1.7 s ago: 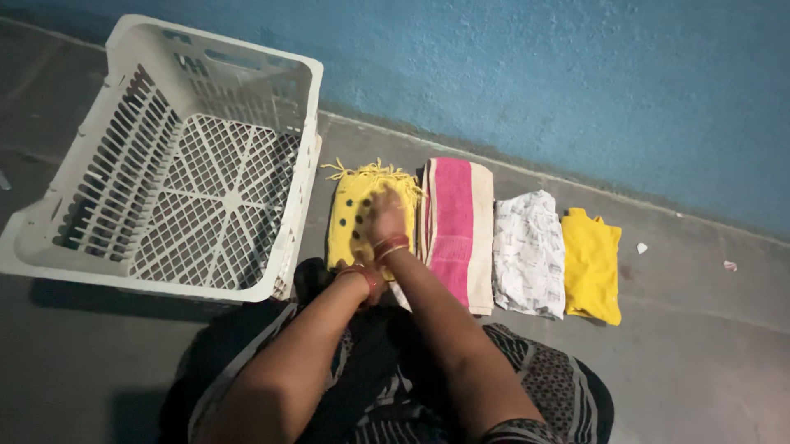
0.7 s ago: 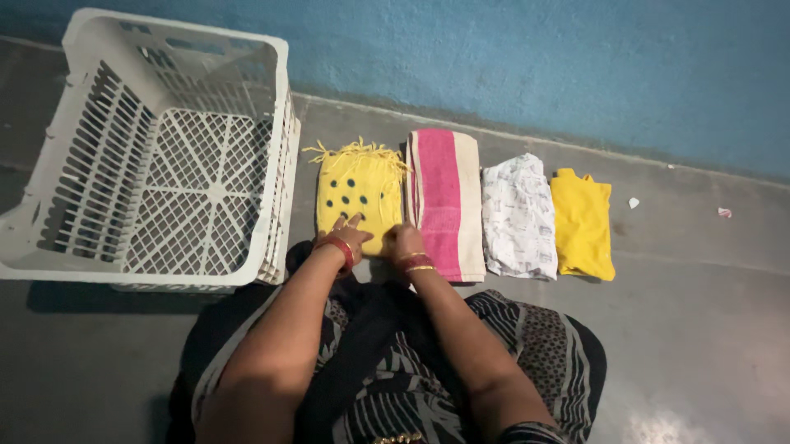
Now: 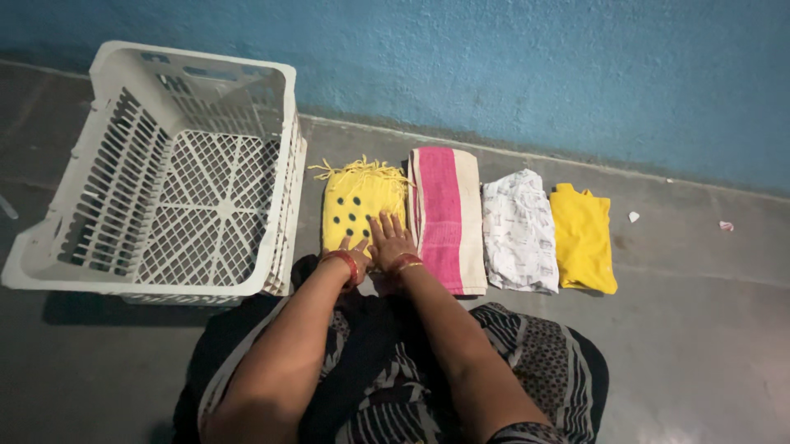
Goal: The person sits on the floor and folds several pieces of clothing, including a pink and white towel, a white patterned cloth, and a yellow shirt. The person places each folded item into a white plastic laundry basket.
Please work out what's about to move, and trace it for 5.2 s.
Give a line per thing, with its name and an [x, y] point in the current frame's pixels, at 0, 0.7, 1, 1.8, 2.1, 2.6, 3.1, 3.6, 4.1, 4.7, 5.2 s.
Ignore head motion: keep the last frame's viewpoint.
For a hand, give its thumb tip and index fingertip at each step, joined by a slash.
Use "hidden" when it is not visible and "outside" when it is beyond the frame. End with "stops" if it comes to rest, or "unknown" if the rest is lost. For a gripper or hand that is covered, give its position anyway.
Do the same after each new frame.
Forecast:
yellow fringed scarf with dark dots: [364, 215] [364, 215] [364, 215] [364, 215] [364, 215] [364, 215] [364, 215] [364, 215] [364, 215] [368, 225] [371, 235]
left hand: [353, 284]/[375, 264] [373, 236]/[382, 226] [275, 261]/[227, 217] [259, 273]/[249, 265] [264, 267]/[255, 260] [262, 271]/[249, 257] [263, 265]/[247, 255] [321, 265]/[323, 245] [353, 237]/[329, 215] [355, 226]/[329, 224] [369, 226]/[363, 211]
right hand: [371, 248]/[373, 219] [410, 331]/[408, 310] [407, 329]/[411, 309] [401, 334]/[402, 318] [397, 337]/[397, 322] [396, 336]/[399, 321] [392, 335]/[393, 320] [399, 333]/[388, 321] [399, 337]/[392, 329] [403, 354]/[390, 335] [398, 352]/[387, 333]

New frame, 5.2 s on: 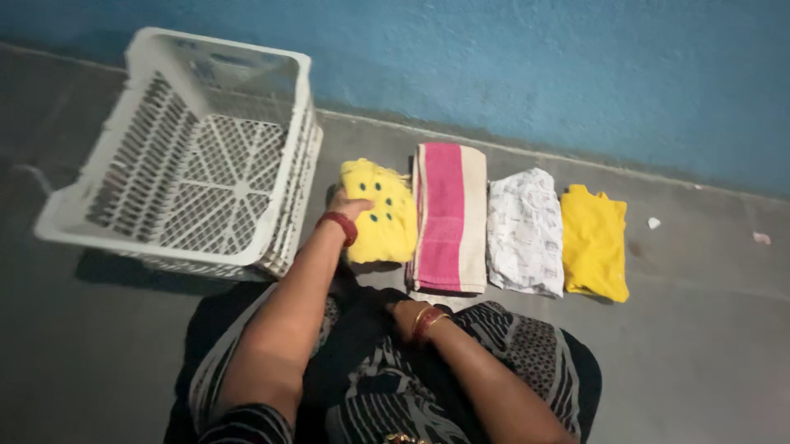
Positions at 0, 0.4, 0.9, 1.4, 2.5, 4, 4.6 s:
yellow fringed scarf with dark dots: [377, 212] [305, 148] [183, 169] [234, 203] [243, 206] stops
pink and white striped towel: [449, 217] [449, 217] [449, 217] [449, 217] [449, 210] [439, 212] [416, 229]
left hand: [374, 203]/[369, 188] [275, 145]/[271, 116] [176, 160]/[162, 129] [225, 191]/[206, 170] [401, 242]/[400, 234] [399, 233]/[391, 241] [395, 254]/[386, 243]
right hand: [397, 329]/[387, 309] [393, 321]/[387, 310] [397, 321]/[389, 308] [394, 322]/[390, 309] [425, 256]/[438, 241] [418, 265]/[419, 249] [423, 251]/[446, 238]

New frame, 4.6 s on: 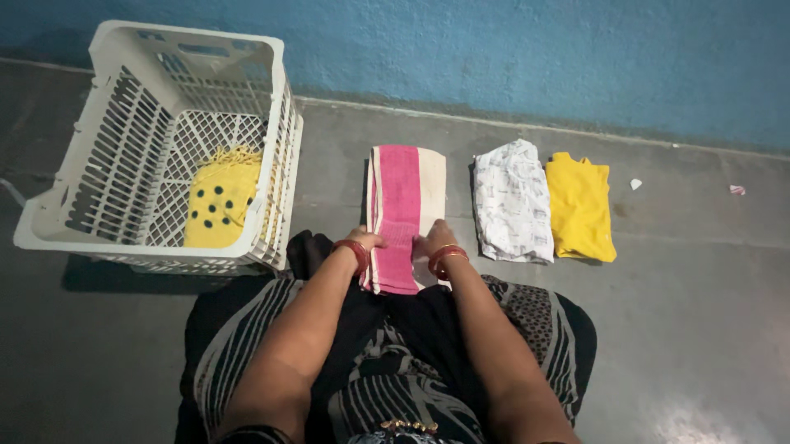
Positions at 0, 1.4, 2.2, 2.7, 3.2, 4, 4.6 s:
pink and white striped towel: [406, 217] [207, 129] [194, 175] stops
white patterned cloth: [513, 202] [513, 202] [513, 202] [513, 202] [520, 201] [467, 204] [391, 239]
left hand: [386, 244]/[377, 234] [188, 115]/[164, 48] [135, 158]/[123, 135] [386, 234]/[388, 199] [397, 264]/[395, 250] [397, 238]/[385, 230] [375, 230]/[372, 224]
right hand: [414, 237]/[436, 224] [421, 230]/[440, 222] [415, 241]/[429, 223] [404, 245]/[413, 231] [485, 219]/[494, 214] [445, 228]/[444, 221] [396, 252]/[390, 233]

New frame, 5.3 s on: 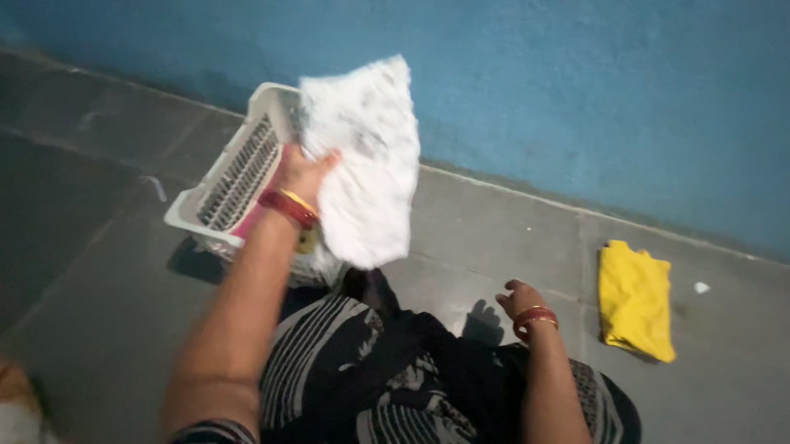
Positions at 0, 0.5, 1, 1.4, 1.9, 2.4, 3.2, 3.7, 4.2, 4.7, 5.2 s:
white patterned cloth: [362, 160] [309, 159] [323, 190] stops
yellow shirt: [636, 301] [636, 301] [636, 301] [636, 301] [646, 278] [639, 279] [456, 270] [454, 269] [434, 250] [423, 266] [372, 192]
left hand: [338, 152]/[326, 135] [297, 141]/[289, 125] [349, 157]/[337, 136] [467, 285]/[470, 262] [437, 293]/[436, 286] [446, 295]/[446, 289] [437, 279]/[432, 278] [438, 282]/[422, 268] [438, 257]/[433, 257] [419, 257]/[414, 238] [357, 183]/[356, 155]
right hand: [500, 295]/[509, 284] [493, 298]/[501, 284] [480, 296]/[487, 280] [488, 295]/[493, 288] [593, 291]/[613, 291] [621, 290]/[627, 289] [469, 285]/[471, 270] [462, 288]/[484, 288] [436, 275]/[442, 259] [476, 272]/[474, 265] [481, 287]/[482, 281]

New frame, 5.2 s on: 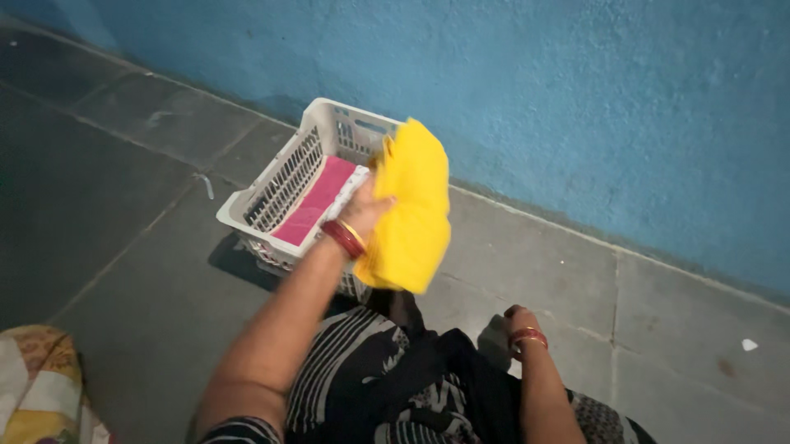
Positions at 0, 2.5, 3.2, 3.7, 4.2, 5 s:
yellow shirt: [407, 207] [312, 212] [312, 212] [312, 212] [312, 212] [300, 209]
right hand: [504, 317]/[505, 312] [458, 363]/[471, 362] [477, 403]/[479, 390] [461, 387]/[462, 381] [454, 388]/[455, 384] [446, 388]/[448, 385]

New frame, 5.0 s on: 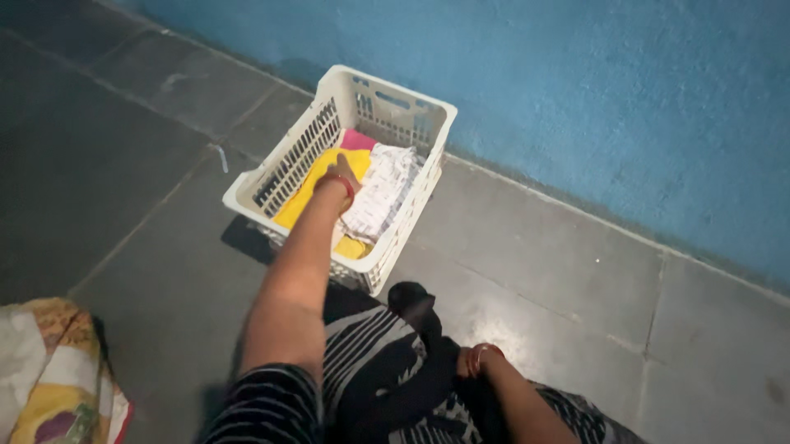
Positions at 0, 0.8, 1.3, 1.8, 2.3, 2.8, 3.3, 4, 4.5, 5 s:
yellow shirt: [321, 185] [325, 186] [333, 183] [328, 184] [329, 188] [344, 169] [447, 186] [521, 284] [535, 288] [528, 297]
left hand: [354, 196]/[339, 168] [336, 197]/[333, 189] [342, 206]/[336, 192] [340, 210]/[335, 191] [344, 202]/[338, 188] [348, 181]/[340, 166] [419, 173]/[439, 148] [490, 294]/[490, 277] [501, 339]/[515, 314] [506, 284]/[503, 279]
right hand: [458, 370]/[460, 368] [453, 367]/[457, 366] [452, 368]/[458, 368] [452, 364]/[458, 364] [500, 300]/[505, 297] [518, 346]/[528, 338] [516, 350]/[521, 337] [544, 327]/[550, 330] [533, 331]/[552, 340] [476, 342]/[487, 304]

